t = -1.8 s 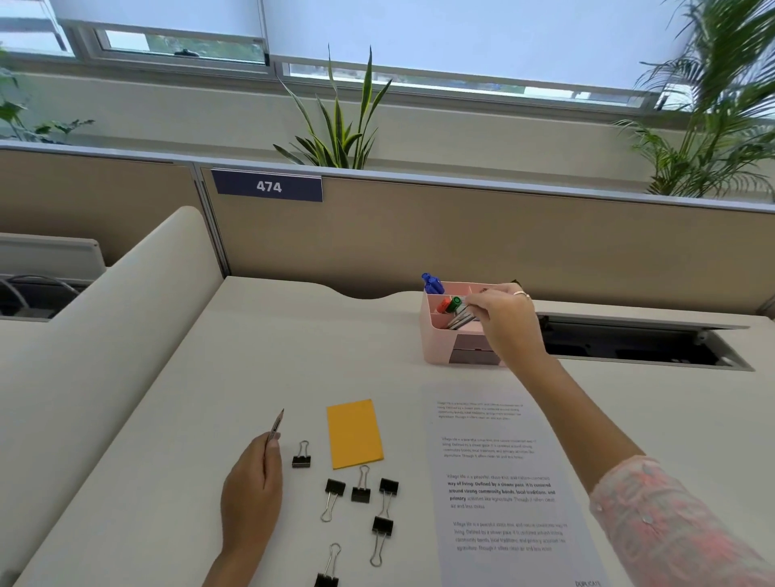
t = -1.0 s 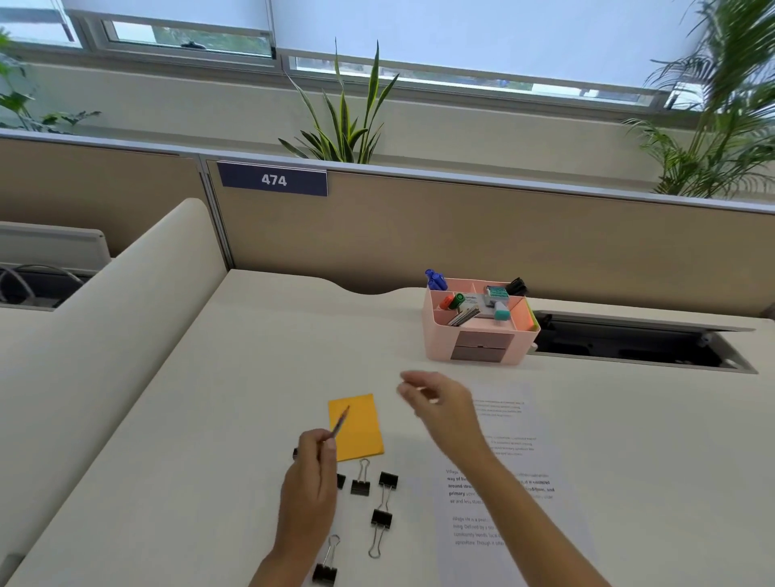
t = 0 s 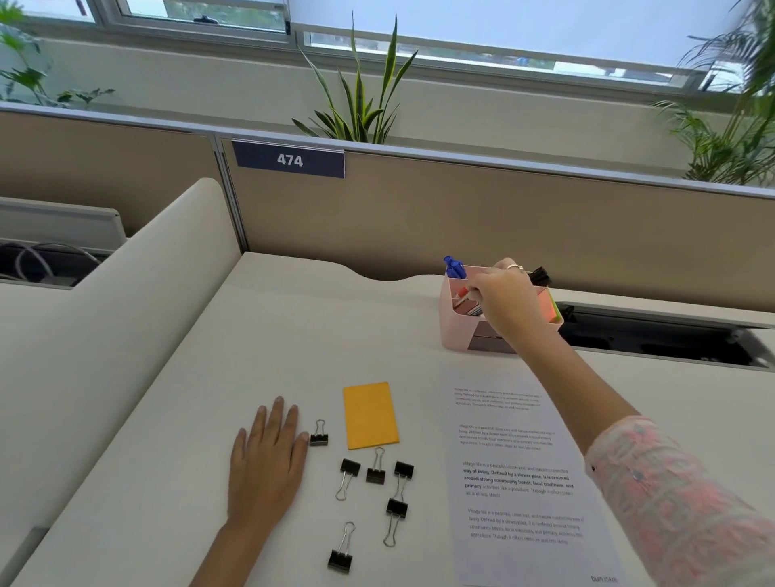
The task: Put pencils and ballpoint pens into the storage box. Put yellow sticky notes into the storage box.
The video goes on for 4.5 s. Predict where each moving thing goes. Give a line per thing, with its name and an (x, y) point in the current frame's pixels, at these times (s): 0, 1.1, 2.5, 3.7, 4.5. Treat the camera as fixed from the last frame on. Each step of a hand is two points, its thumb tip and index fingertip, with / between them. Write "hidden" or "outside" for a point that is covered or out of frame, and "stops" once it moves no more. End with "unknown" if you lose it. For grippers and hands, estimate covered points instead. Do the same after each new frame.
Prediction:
yellow sticky note pad: (371, 415) (359, 411) (580, 529) (610, 386) (573, 282)
left hand: (300, 439)/(291, 417) (294, 437)/(293, 415) (542, 463)/(545, 450) (465, 451)/(458, 427) (422, 396)/(408, 371)
right hand: (480, 288)/(476, 293) (349, 434)/(389, 410) (584, 475)/(585, 477) (645, 405)/(640, 400) (601, 281)/(593, 280)

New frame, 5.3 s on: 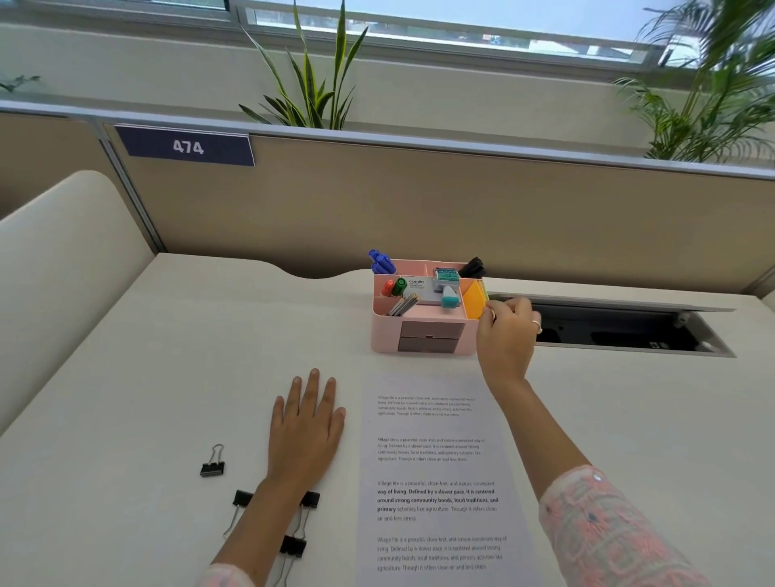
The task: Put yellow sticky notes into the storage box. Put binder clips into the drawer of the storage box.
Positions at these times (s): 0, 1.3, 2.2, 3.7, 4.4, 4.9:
clear plastic drawer: (431, 330) (432, 348) stops
black binder clip: (292, 551) (292, 551) hidden (316, 445) (338, 401) (429, 333)
black binder clip: hidden hidden outside (291, 448) stops
left hand: (338, 410)/(329, 383) (328, 426)/(323, 386) (221, 540)/(225, 478) (247, 429)/(242, 404) stops
right hand: (491, 306)/(491, 307) (431, 343)/(424, 357) (220, 573)/(261, 505) (304, 469)/(315, 439) (335, 406)/(335, 394) (438, 332)/(440, 329)

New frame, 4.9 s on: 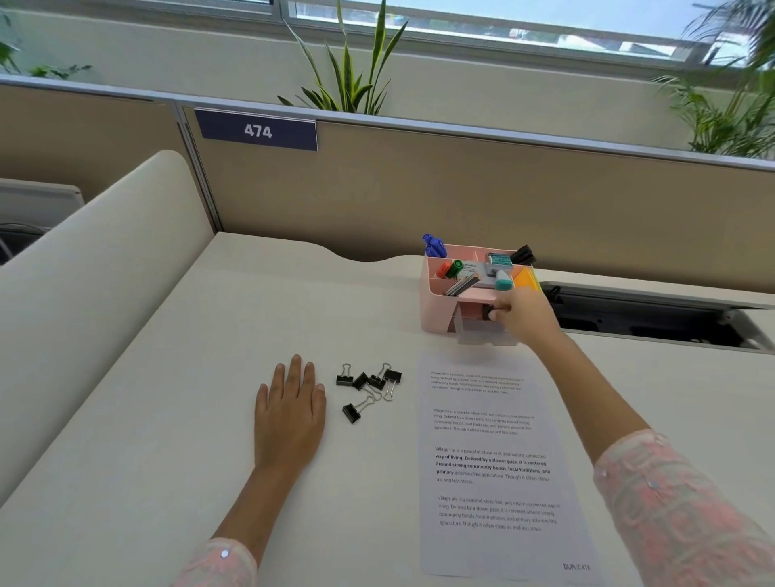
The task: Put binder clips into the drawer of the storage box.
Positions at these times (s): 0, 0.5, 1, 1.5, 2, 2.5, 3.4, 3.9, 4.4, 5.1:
black binder clip: (392, 379) (392, 379) (392, 379) (392, 379) (392, 377) (452, 312) (489, 329) (489, 329) hidden hidden
black binder clip: (488, 311) (471, 330) stops
black binder clip: (354, 411) (354, 411) (354, 411) (354, 411) (354, 411) (354, 411) (354, 411) (352, 418) (492, 316) (489, 331)
right hand: (492, 312)/(492, 310) (527, 305)/(529, 303) (505, 333)/(509, 340) (452, 355)/(454, 354) (381, 391)/(394, 371) (454, 312)/(448, 306) (404, 352)/(395, 345) (360, 412)/(347, 408) (484, 317)/(485, 307) (416, 347)/(409, 342)

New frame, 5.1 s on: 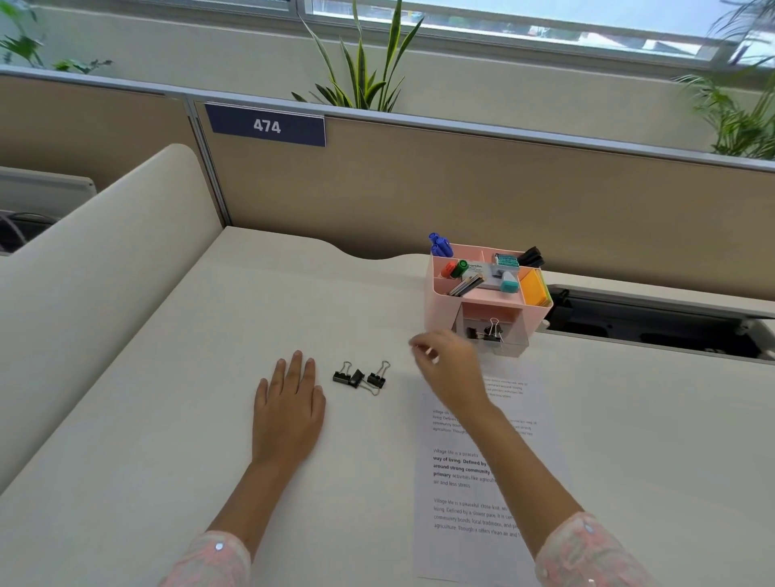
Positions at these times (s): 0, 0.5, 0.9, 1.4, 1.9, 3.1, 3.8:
black binder clip: (343, 375) (336, 381) (331, 385) (321, 381) (393, 384) hidden hidden
black binder clip: (358, 380) (358, 380) (358, 380) (358, 380) hidden (360, 404) (495, 405)
black binder clip: (377, 379) (378, 389) (401, 354) (490, 329) hidden hidden hidden
left hand: (314, 391)/(307, 372) (326, 394)/(341, 370) (334, 388)/(336, 380) (318, 390)/(324, 377) (393, 394)/(397, 381) (357, 408)/(363, 402) (466, 402)/(464, 381)
right hand: (416, 347)/(410, 342) (368, 388)/(367, 386) (400, 359)/(396, 355) (496, 321)/(491, 322) (414, 374)/(412, 376) (523, 312)/(510, 305) (496, 396)/(487, 391)

